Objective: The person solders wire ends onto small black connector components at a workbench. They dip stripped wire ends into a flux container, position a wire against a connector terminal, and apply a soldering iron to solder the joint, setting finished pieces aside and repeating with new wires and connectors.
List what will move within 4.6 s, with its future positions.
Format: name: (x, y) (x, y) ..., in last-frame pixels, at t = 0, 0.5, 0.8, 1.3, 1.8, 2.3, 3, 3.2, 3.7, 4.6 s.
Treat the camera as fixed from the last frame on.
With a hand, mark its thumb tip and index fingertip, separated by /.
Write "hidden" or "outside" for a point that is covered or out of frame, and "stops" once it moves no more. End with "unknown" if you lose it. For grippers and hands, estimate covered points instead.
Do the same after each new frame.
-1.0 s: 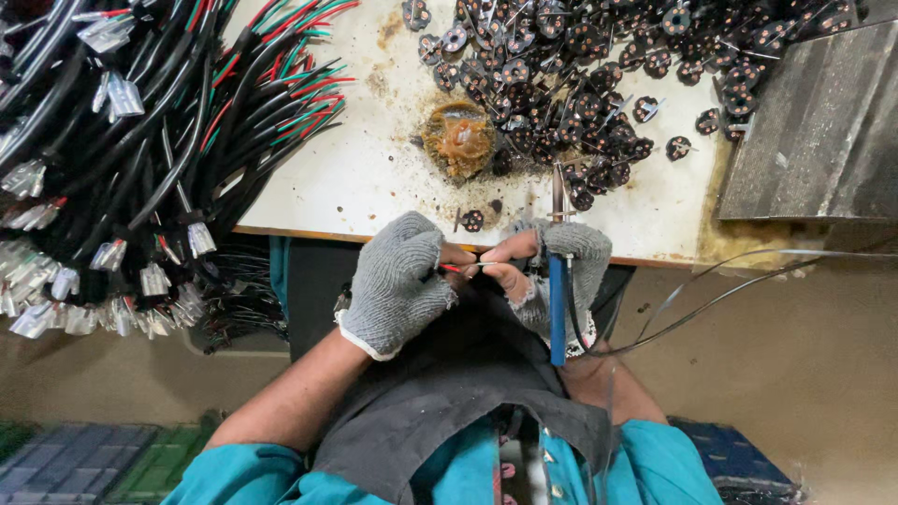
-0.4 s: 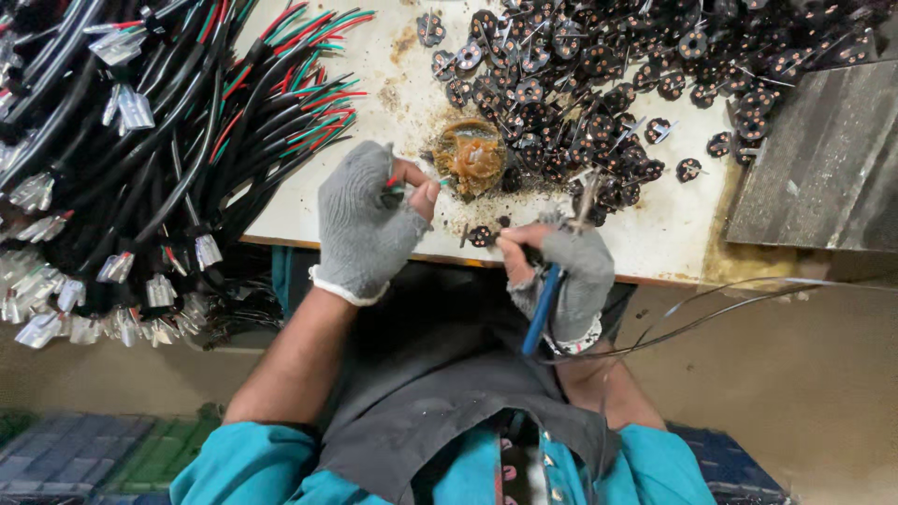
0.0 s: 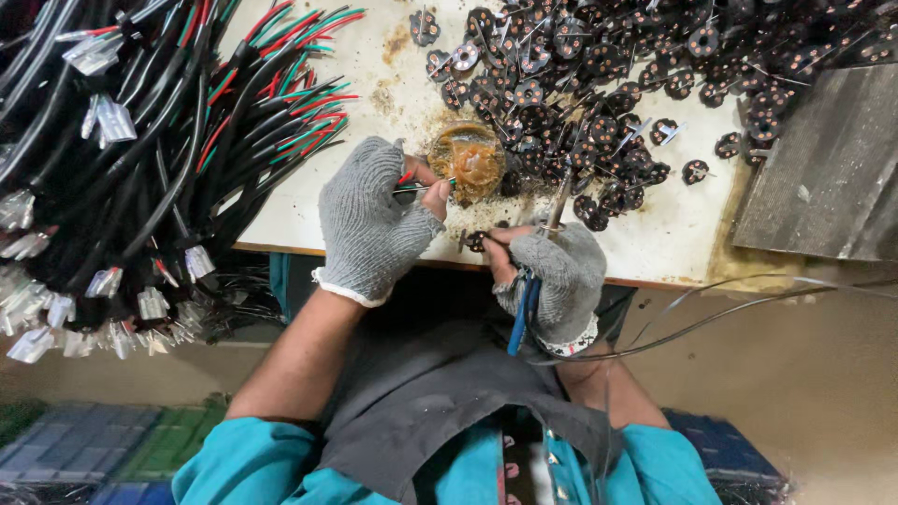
blue-handled soldering iron: (536, 274) (518, 286) (512, 288) (541, 318) (546, 328) (529, 324) (522, 319) (537, 321) (540, 322) (525, 325)
black cable with red and green wire ends: (413, 184) (396, 195) (405, 193) (448, 269) (457, 271) stops
left hand: (445, 187)/(421, 185) (433, 195)/(411, 199) (442, 194)/(423, 193) (452, 267)/(451, 261) (450, 275)/(448, 254) stops
right hand: (492, 244)/(499, 239) (473, 264)/(486, 255) (462, 267)/(486, 263) (501, 300)/(518, 264) (510, 314)/(513, 299) (501, 297)/(512, 301) (495, 294)/(505, 307) (504, 295)/(516, 302) (511, 310)/(509, 291) (496, 313)/(495, 312)

